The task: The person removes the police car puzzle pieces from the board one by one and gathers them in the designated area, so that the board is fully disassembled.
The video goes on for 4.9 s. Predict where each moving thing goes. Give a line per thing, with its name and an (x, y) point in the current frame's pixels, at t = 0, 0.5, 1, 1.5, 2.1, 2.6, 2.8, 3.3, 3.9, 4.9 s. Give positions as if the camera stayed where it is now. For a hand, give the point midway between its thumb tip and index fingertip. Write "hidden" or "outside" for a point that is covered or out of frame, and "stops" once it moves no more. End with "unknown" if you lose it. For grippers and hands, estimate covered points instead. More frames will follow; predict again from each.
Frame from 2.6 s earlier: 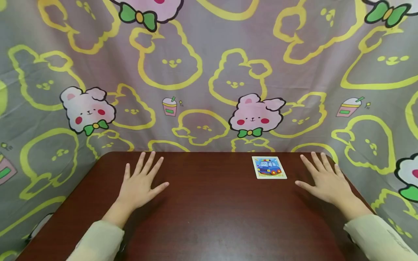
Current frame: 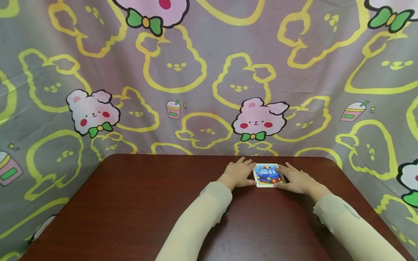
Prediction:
police car puzzle board: (268, 175) (264, 178) (260, 182) (255, 184) (246, 193) (240, 199) (236, 203) (230, 212) (228, 218) (226, 221)
left hand: (256, 174) (257, 179) (251, 183) (245, 186) (234, 195) (227, 202) (224, 205) (216, 215) (213, 221) (211, 218)
right hand: (274, 177) (272, 180) (268, 184) (264, 187) (256, 197) (251, 203) (248, 206) (242, 216) (241, 222) (227, 213)

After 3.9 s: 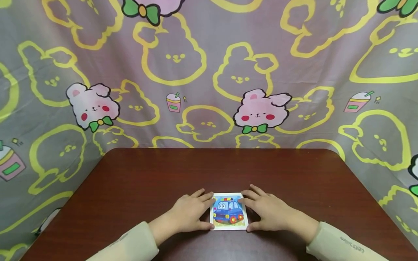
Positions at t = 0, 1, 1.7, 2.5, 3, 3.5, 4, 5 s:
right hand: (242, 215) (228, 207) (219, 206) (218, 205) (218, 204) (218, 202) (216, 200) (222, 194)

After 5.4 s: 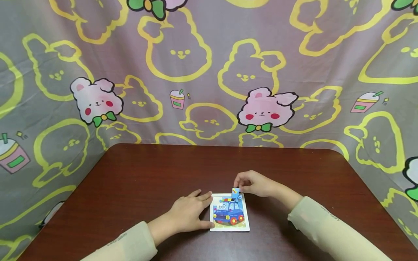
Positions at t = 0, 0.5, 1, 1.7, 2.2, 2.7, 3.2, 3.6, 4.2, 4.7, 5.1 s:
blue corner puzzle piece with yellow patch: (236, 194) (254, 192) (260, 193) (265, 188) stops
right hand: (237, 190) (254, 188) (260, 189) (265, 186) (259, 185) (235, 195) (224, 203) stops

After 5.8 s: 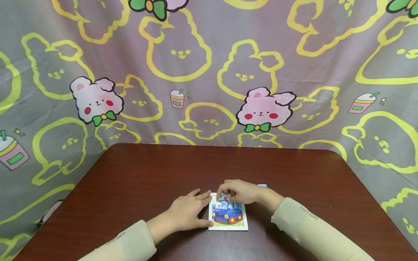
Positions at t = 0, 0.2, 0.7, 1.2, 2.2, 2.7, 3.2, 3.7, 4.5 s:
puzzle piece with siren lights: (225, 196) (225, 198) (225, 196) (233, 192) (261, 187) (273, 185) (278, 186) stops
right hand: (221, 202) (222, 201) (224, 196) (231, 192) (261, 186) (272, 183) (277, 185) (276, 186) (267, 183)

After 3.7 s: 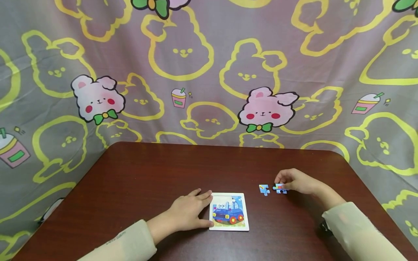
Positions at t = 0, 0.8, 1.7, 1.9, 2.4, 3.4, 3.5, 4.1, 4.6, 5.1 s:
right hand: (278, 187) (269, 183) (235, 200) (234, 204) (235, 205) (235, 205) (234, 204) (234, 199) (233, 198) (240, 194)

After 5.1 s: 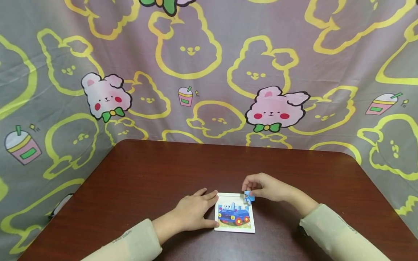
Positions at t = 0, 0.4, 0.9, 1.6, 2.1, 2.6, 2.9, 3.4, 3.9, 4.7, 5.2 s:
blue corner puzzle piece with white cloud: (249, 196) (257, 195) (269, 194) (290, 188) (302, 187) (304, 190) stops
right hand: (246, 195) (254, 194) (267, 191) (287, 185) (299, 183) (301, 187) (301, 187) (295, 185) (261, 191) (230, 207) (228, 210)

